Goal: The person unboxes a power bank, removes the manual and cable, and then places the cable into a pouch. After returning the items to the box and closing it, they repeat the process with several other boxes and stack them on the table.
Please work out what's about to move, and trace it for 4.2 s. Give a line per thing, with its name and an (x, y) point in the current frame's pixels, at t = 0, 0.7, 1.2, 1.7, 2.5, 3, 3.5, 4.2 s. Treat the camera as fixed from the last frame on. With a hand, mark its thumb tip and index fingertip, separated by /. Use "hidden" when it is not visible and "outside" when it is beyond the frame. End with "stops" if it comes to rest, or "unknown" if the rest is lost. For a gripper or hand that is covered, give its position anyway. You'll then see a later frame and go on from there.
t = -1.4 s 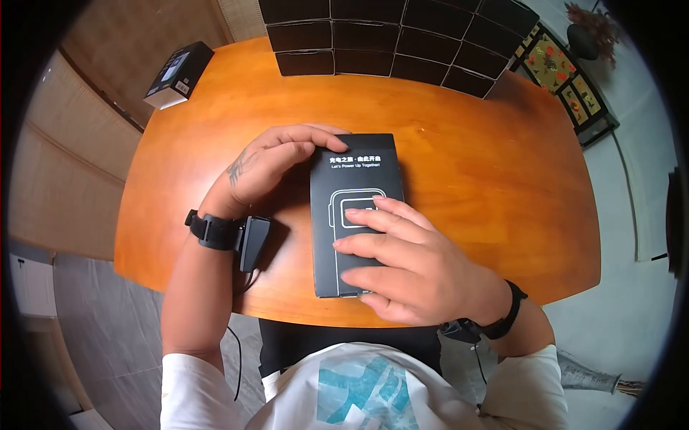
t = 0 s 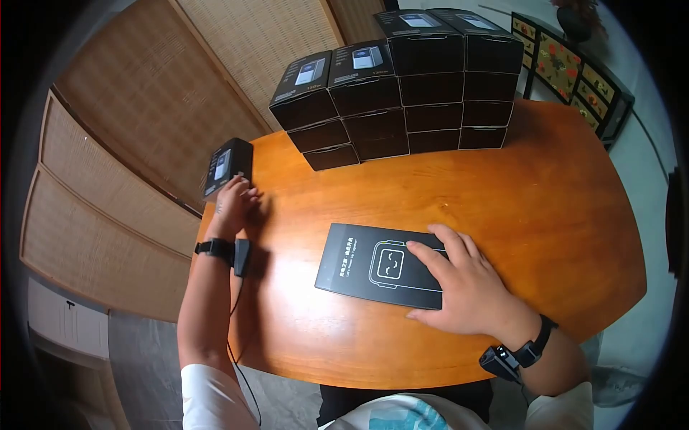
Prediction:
black inner box with white line drawing: (388, 266) (416, 229) (426, 217) (416, 222) (405, 254) hidden hidden hidden
black box sleeve with power bank photo: (228, 168) (306, 209) (310, 207) (307, 210) (313, 236) (381, 261) (345, 263) (319, 107)
left hand: (245, 181)/(245, 175) (282, 193)/(271, 183) (267, 212)/(262, 193) (261, 214)/(251, 193) (263, 217)/(264, 200) (342, 257)/(334, 212) (283, 213)/(289, 218) (287, 137)/(278, 99)
right hand: (414, 312)/(415, 247) (436, 275)/(449, 214) (439, 267)/(455, 208) (440, 278)/(445, 217) (444, 301)/(439, 237) (413, 309)/(416, 235) (408, 328)/(397, 283) (407, 323)/(399, 253)

